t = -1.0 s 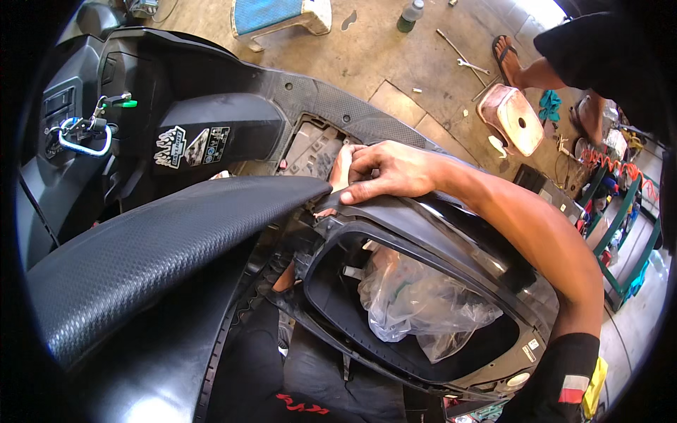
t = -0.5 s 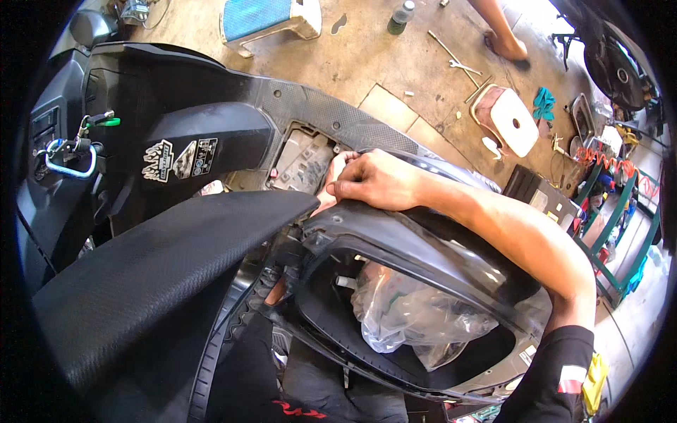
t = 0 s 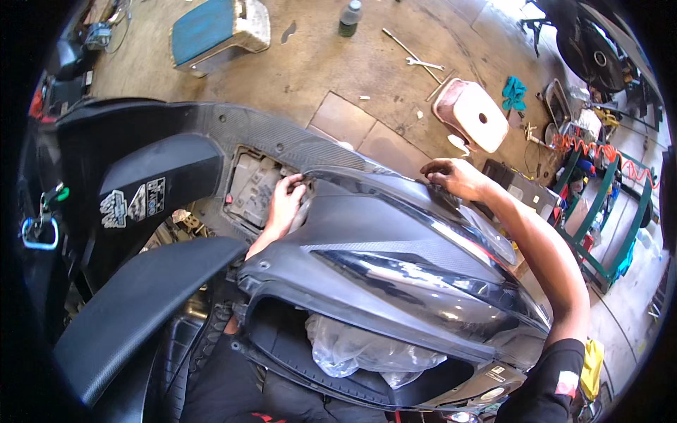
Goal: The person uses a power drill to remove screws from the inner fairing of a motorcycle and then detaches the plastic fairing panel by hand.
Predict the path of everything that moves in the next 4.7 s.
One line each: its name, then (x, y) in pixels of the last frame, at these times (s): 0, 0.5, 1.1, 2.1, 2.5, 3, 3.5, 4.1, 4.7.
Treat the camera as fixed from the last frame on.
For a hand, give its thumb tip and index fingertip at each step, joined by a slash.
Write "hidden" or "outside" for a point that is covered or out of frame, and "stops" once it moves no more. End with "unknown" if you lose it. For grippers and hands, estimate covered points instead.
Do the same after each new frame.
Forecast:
folding passenger footpeg: hidden (439, 189) (434, 164) stops
black plastic scooter body fairing: (413, 270) (409, 290) (409, 292) (460, 268) (460, 268) (443, 263) (441, 270) (426, 244) (420, 247)
left hand: (303, 187)/(300, 176) (298, 189)/(298, 180) (305, 189)/(303, 181) (207, 304)/(209, 295) (236, 365)/(223, 349) (269, 385)/(262, 379) (360, 356)/(363, 353) (316, 187)/(286, 189) (310, 197)/(291, 193)
right hand: (431, 181)/(425, 173) (444, 203)/(441, 185) (421, 184)/(437, 181) (244, 293)/(262, 246) (326, 304)/(333, 289) (518, 381)/(525, 379) (519, 382)/(522, 380) (530, 357)/(518, 361) (534, 353)/(521, 356)

